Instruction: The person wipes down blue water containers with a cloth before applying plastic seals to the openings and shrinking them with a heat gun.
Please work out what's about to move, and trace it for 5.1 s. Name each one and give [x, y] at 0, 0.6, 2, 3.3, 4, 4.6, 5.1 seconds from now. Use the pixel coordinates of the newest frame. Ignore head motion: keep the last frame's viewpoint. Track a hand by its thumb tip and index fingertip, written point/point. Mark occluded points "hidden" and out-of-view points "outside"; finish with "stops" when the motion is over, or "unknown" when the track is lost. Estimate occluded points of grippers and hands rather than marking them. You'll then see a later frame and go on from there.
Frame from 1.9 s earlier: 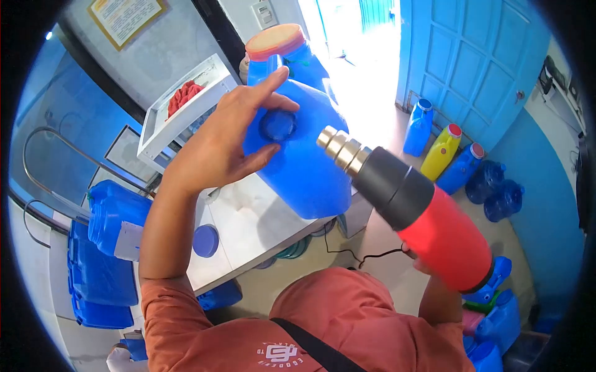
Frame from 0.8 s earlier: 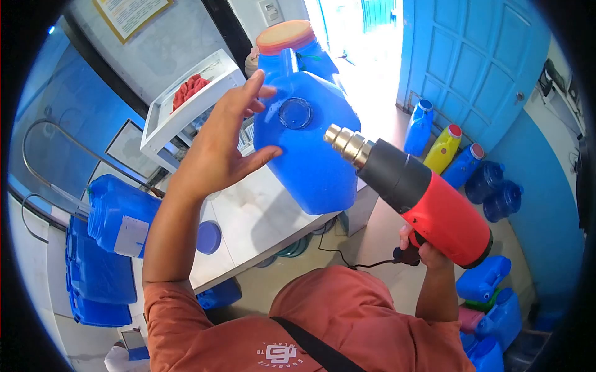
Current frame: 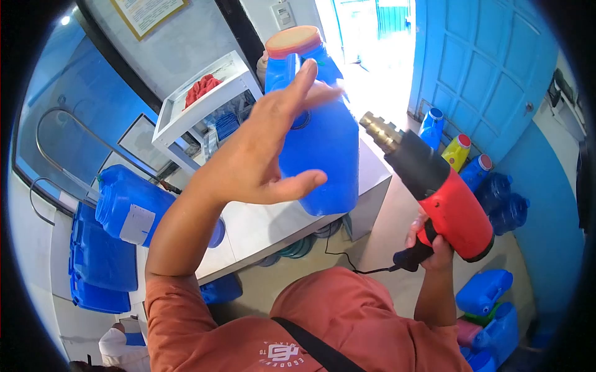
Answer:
red and black heat gun: [440, 191] [450, 226] [174, 90] [169, 97] stops
blue water container with orange lid: [315, 135] [315, 135] [299, 119] [317, 124] [324, 125] stops
white plastic seal with blue print: hidden hidden hidden hidden [234, 134] [219, 192] [208, 208]
left hand: [322, 175]/[315, 66] [263, 132]/[247, 80] [158, 100]/[154, 95] [248, 141]/[240, 143] [233, 135]/[226, 132] [209, 200]/[203, 188] [197, 208]/[186, 191]
right hand: [442, 242]/[420, 207] [435, 269]/[417, 237] [301, 78]/[319, 69] [295, 64]/[297, 52] [325, 56]/[302, 28] [226, 193]/[231, 187] [214, 208]/[215, 206]

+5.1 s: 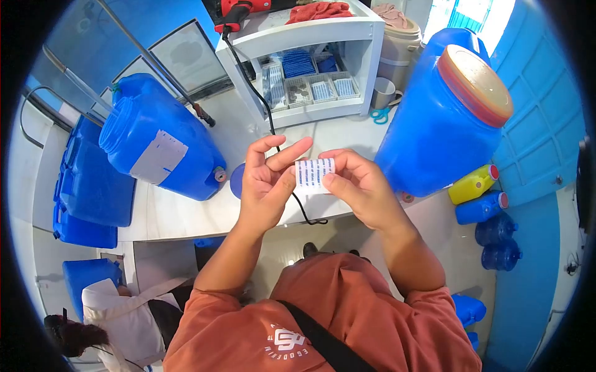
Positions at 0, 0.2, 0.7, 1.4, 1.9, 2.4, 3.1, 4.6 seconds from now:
white plastic seal with blue print: [315, 175] [322, 177] [353, 188] [371, 199] [358, 193] [355, 192] [373, 204] [288, 159]
left hand: [297, 170]/[281, 139] [296, 167]/[285, 135] [304, 162]/[305, 155] [319, 177]/[310, 140] [288, 149]/[320, 137] [311, 133]/[294, 115] [329, 165]/[323, 125] [266, 252]/[285, 145]
right hand: [327, 178]/[321, 173] [334, 177]/[329, 175] [361, 195]/[360, 193] [376, 210]/[375, 206] [365, 206]/[363, 202] [361, 205]/[359, 200] [380, 216]/[379, 213] [286, 238]/[280, 220]

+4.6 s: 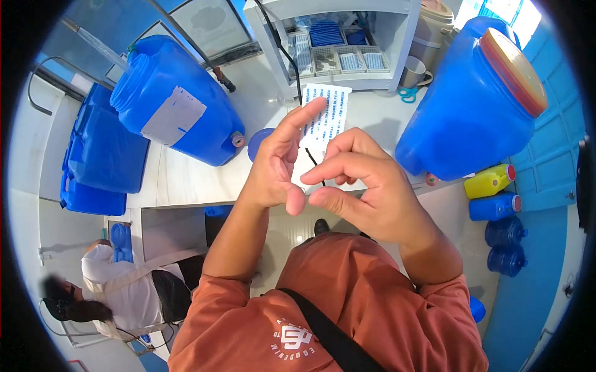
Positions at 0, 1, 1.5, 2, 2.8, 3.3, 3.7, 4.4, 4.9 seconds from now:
white plastic seal with blue print: [325, 113] [219, 141] [240, 148] [245, 142] [254, 130] [259, 134] [245, 141] [229, 149] [212, 177]
left hand: [292, 216]/[318, 103] [197, 181]/[216, 134] [227, 168]/[234, 143] unknown
right hand: [316, 202]/[311, 181] [340, 120]/[347, 108] [348, 96]/[355, 95] [339, 103]/[335, 110] [306, 128]/[285, 122] [297, 144]/[281, 135] [277, 143]/[274, 131] [273, 122]/[274, 113] [326, 82]/[331, 83]

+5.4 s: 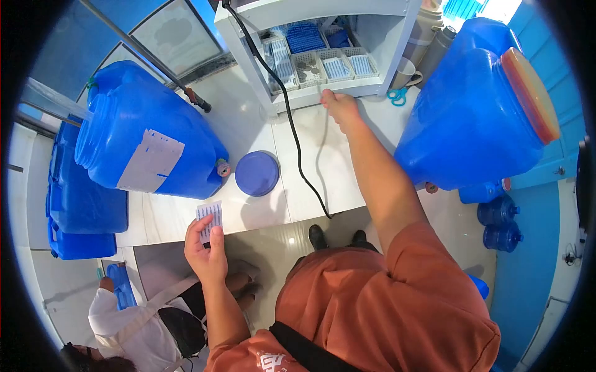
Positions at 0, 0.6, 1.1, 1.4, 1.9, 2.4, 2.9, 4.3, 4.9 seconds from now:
red and black heat gun: hidden outside outside outside outside outside outside [558, 238] [527, 159]
white plastic seal with blue print: [209, 220] [247, 133] [265, 144] [281, 153] [318, 176] [282, 187] [263, 165] [354, 183] [453, 187]
orange valve handle: [192, 95] [192, 95] [204, 98] [211, 99] stops
left hand: [217, 227]/[210, 218] [247, 138]/[232, 125] [208, 83]/[200, 85] [234, 92]/[226, 93] [305, 182]/[293, 162] [275, 193]/[279, 180] [247, 170]/[244, 163] [350, 190]/[346, 166] [450, 197]/[448, 179]
right hand: [323, 89]/[322, 101] [337, 114]/[342, 110] [366, 224]/[365, 214] [386, 237]/[385, 229] [332, 176]/[338, 162] [296, 206]/[299, 180] [271, 171]/[279, 172] [523, 287]/[538, 241] [516, 192]/[517, 165]

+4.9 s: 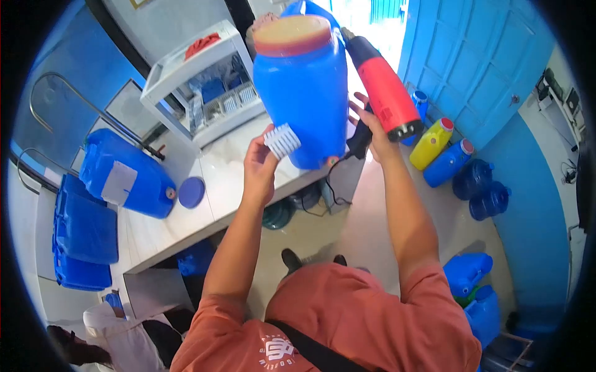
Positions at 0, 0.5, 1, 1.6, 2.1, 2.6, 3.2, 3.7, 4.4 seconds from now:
red and black heat gun: [380, 82] [409, 188] [419, 209] [406, 203] [394, 191] [391, 197] [239, 148] [159, 64] [177, 50]
red cloth: [202, 45] [202, 45] [202, 45] [202, 45] [202, 45] [202, 45] [202, 45] [202, 45] [183, 42]
white plastic seal with blue print: [282, 140] [323, 168] [329, 162] [332, 162] [331, 163] [332, 162] hidden hidden hidden
left hand: [275, 147]/[271, 136] [323, 171]/[317, 174] [330, 166]/[321, 168] [333, 177]/[323, 165] [328, 178]/[320, 165] [325, 175]/[316, 167] [209, 215]/[207, 211] [106, 225]/[107, 213] [95, 147]/[91, 146]
right hand: [362, 113]/[363, 93] [399, 215]/[401, 204] [411, 238]/[414, 227] [404, 236]/[407, 225] [393, 220]/[395, 215] [394, 225]/[391, 215] [232, 182]/[229, 182] [151, 76]/[159, 66] [181, 37]/[183, 30]

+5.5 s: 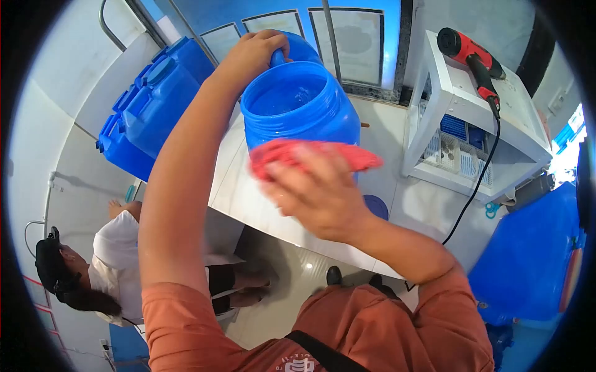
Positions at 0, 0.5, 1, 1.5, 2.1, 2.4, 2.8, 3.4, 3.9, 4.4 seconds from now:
open blue water container with white label: [300, 116] [304, 112] [294, 133] [296, 126] [298, 128] [297, 119] [297, 119] [294, 121] [294, 113] [306, 120]
red cloth: [312, 156] [302, 155] [349, 143] [360, 122] [341, 78] [338, 170] [270, 174] [262, 96] [276, 185] [242, 90]
left hand: [284, 61]/[283, 52] [278, 63]/[283, 52] [284, 62]/[287, 48] [257, 64]/[257, 34] [254, 63]/[257, 35] [192, 115]/[178, 102] [261, 208]/[238, 159] [271, 73]/[282, 70] [265, 162]/[265, 148] [249, 72]/[259, 64]
right hand: [292, 192]/[279, 170] [282, 195]/[265, 174] [337, 167]/[343, 134] [361, 110]/[350, 99] [336, 87]/[328, 71] [317, 201]/[314, 175] [321, 217]/[311, 181] [341, 161]/[369, 119] [342, 166]/[372, 123] [341, 165]/[369, 126]

